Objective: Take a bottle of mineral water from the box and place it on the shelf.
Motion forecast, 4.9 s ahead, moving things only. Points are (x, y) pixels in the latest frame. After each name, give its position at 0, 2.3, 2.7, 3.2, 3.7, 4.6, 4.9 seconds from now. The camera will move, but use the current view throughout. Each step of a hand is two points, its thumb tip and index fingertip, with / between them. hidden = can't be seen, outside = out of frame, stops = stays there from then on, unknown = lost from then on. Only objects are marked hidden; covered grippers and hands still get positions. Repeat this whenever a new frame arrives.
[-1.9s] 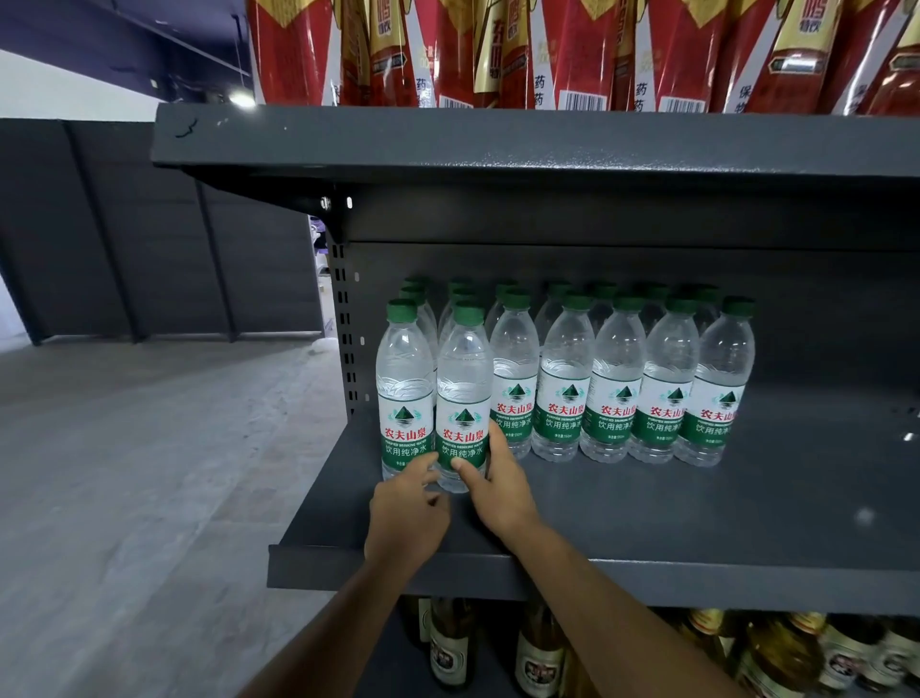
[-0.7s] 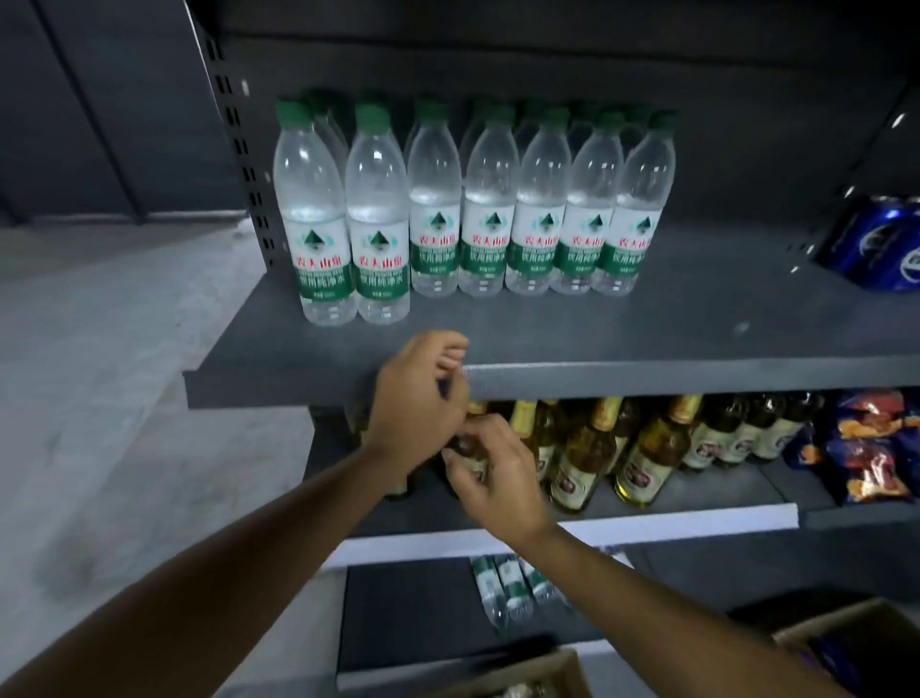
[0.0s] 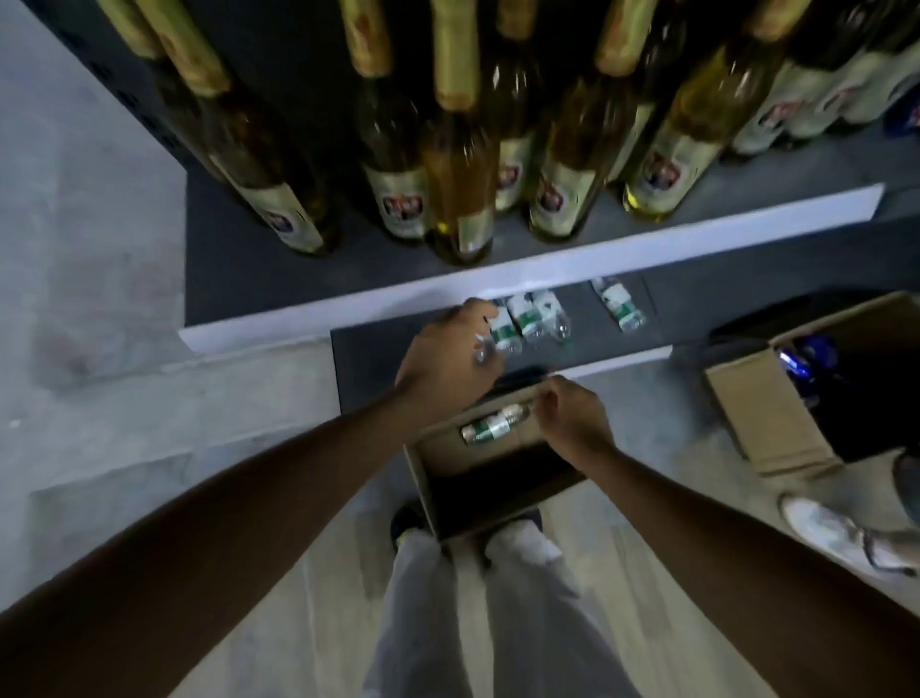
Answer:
green-capped water bottle: (493, 425) (509, 455) (512, 450) (518, 377) (596, 270) hidden hidden
left hand: (495, 346)/(495, 313) (502, 471)/(489, 464) (512, 472)/(491, 467) (499, 418)/(496, 408) (522, 336)/(549, 303) unknown
right hand: (542, 391)/(538, 393) (544, 435)/(550, 439) (549, 428)/(549, 429) (542, 378)/(539, 381) (680, 289)/(633, 284) unknown

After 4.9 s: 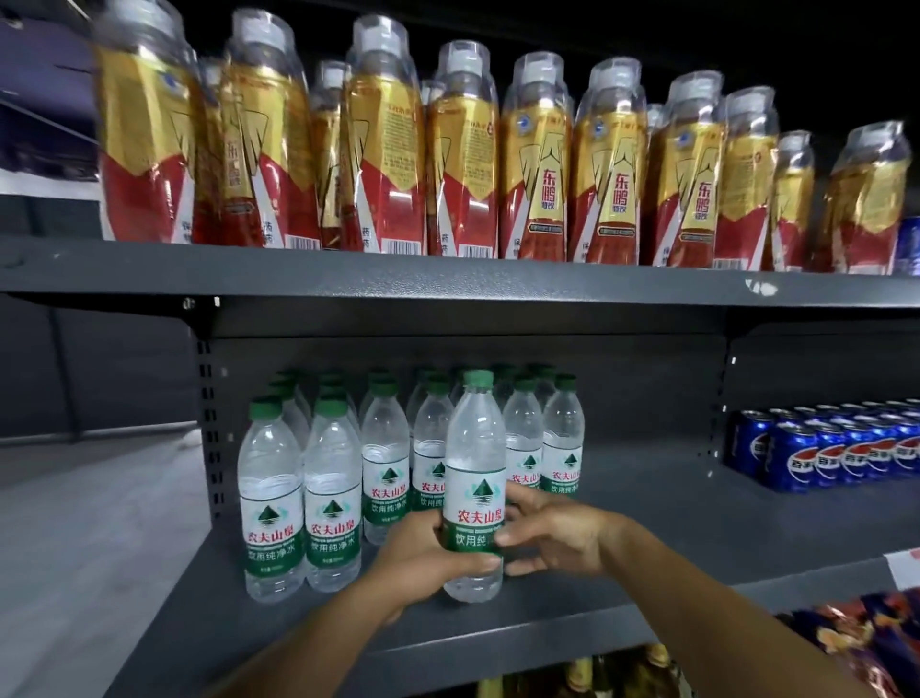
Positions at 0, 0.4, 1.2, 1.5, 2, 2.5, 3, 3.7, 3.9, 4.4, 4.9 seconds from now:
green-capped water bottle: (474, 489) (429, 502) (397, 498) (395, 497) (391, 494) (391, 491) stops
left hand: (503, 567)/(489, 527) (442, 578)/(428, 530) (408, 562)/(395, 556) (405, 556)/(371, 562) (387, 564)/(378, 551) (384, 564)/(370, 512) (382, 568)/(371, 511) (383, 566)/(368, 506) stops
right hand: (489, 546)/(461, 493) (418, 559)/(424, 500) (397, 568)/(407, 517) (397, 563)/(408, 518) (391, 558)/(402, 516) (393, 557)/(405, 513) (389, 562)/(403, 517) (387, 566)/(404, 514) (391, 564)/(405, 514) (387, 564)/(406, 517) (391, 565)/(409, 521)

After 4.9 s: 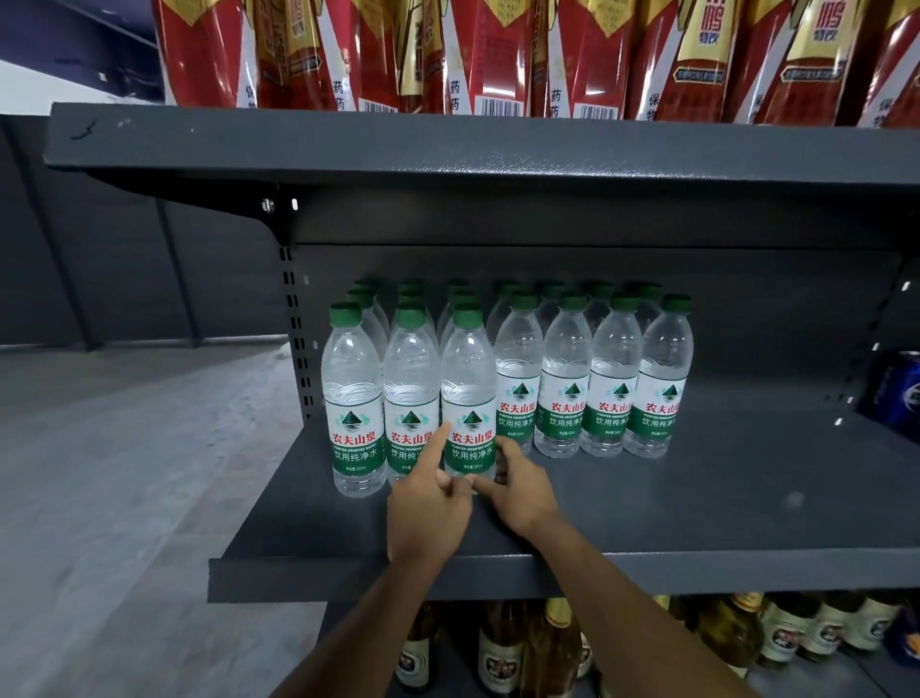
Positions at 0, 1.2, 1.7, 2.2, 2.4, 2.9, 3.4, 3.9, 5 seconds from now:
left hand: (461, 478)/(447, 416) (470, 482)/(465, 483) (516, 536)/(513, 540) outside outside outside outside outside outside
right hand: (468, 478)/(486, 438) (507, 486)/(531, 448) outside outside outside outside outside outside outside

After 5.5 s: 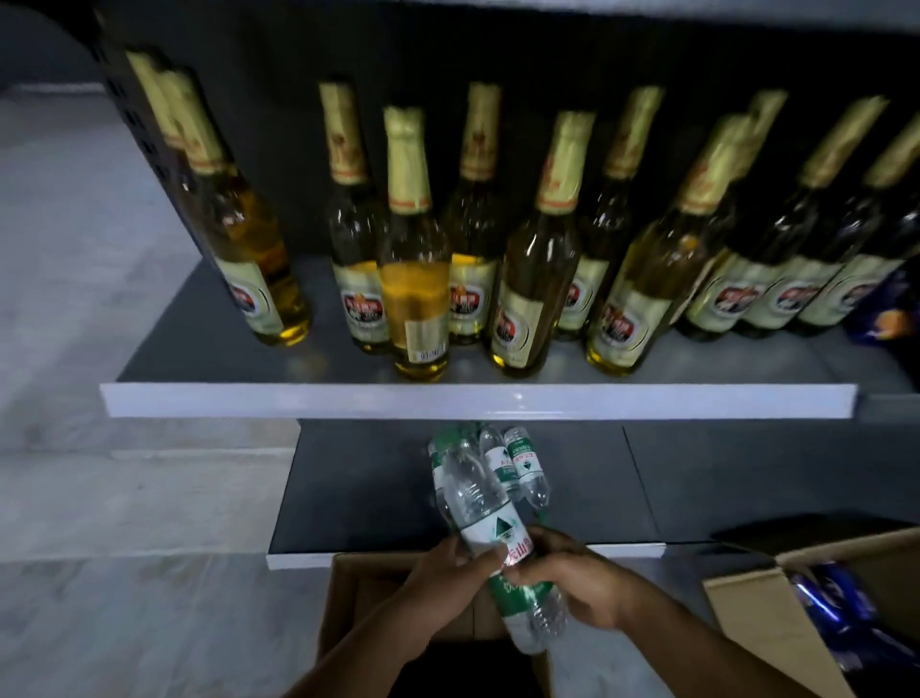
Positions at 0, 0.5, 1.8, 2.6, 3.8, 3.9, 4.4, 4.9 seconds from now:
green-capped water bottle: (499, 540) (519, 447) outside outside outside stops
left hand: (502, 543)/(496, 539) (545, 419)/(531, 440) outside outside outside outside outside outside
right hand: (508, 588)/(486, 551) (538, 538)/(490, 448) outside outside outside outside outside outside

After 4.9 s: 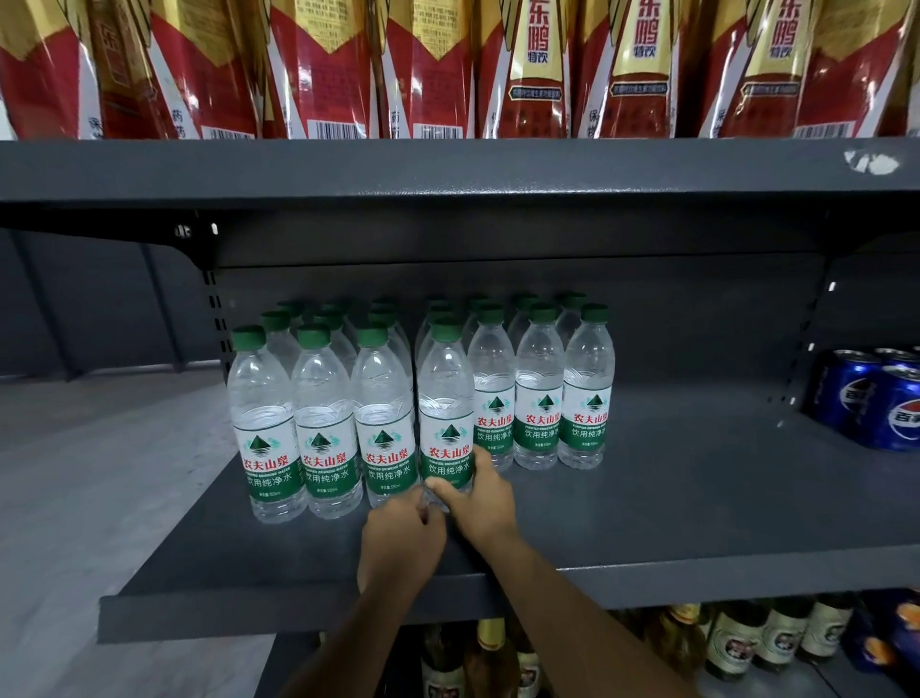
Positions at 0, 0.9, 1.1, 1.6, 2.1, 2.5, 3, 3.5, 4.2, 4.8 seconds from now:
left hand: (427, 496)/(430, 497) (430, 498)/(431, 487) (429, 498)/(431, 487) (429, 495)/(428, 479) (428, 498)/(431, 491) (427, 497)/(429, 481) (427, 496)/(427, 477) (428, 496)/(429, 485) (441, 505)/(436, 509) (445, 515)/(437, 522)
right hand: (429, 481)/(459, 447) (431, 485)/(457, 446) (431, 485)/(457, 446) (430, 485)/(459, 449) (430, 485)/(460, 450) (428, 484)/(458, 449) (429, 483)/(462, 450) (429, 482)/(465, 450) (448, 492)/(481, 460) (471, 555)/(474, 523)

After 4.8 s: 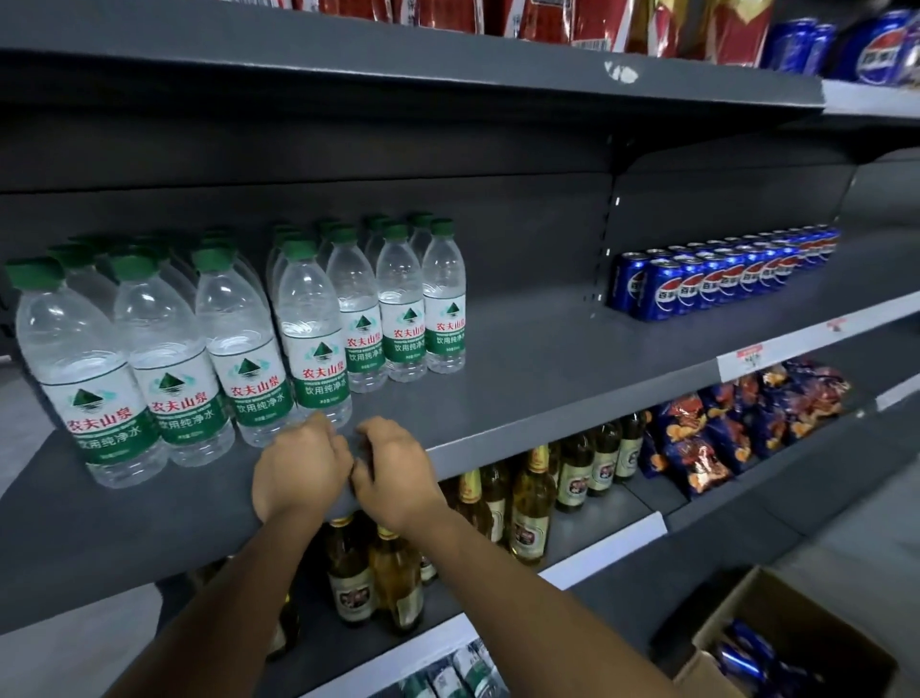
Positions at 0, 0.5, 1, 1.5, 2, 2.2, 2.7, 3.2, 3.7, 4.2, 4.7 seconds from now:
green-capped water bottle: hidden (496, 657) (496, 657) (496, 657) (496, 657) (496, 657) (492, 660) (496, 666) (485, 656) outside outside
left hand: (328, 431)/(322, 440) (326, 432)/(322, 436) (315, 433)/(311, 441) (448, 556)/(457, 539) outside outside outside outside outside outside outside
right hand: (360, 456)/(359, 430) (381, 458)/(377, 427) (496, 676)/(491, 677) outside outside outside (497, 673)/(517, 662) (498, 682)/(509, 674) (490, 670)/(497, 654) outside/(463, 682) outside

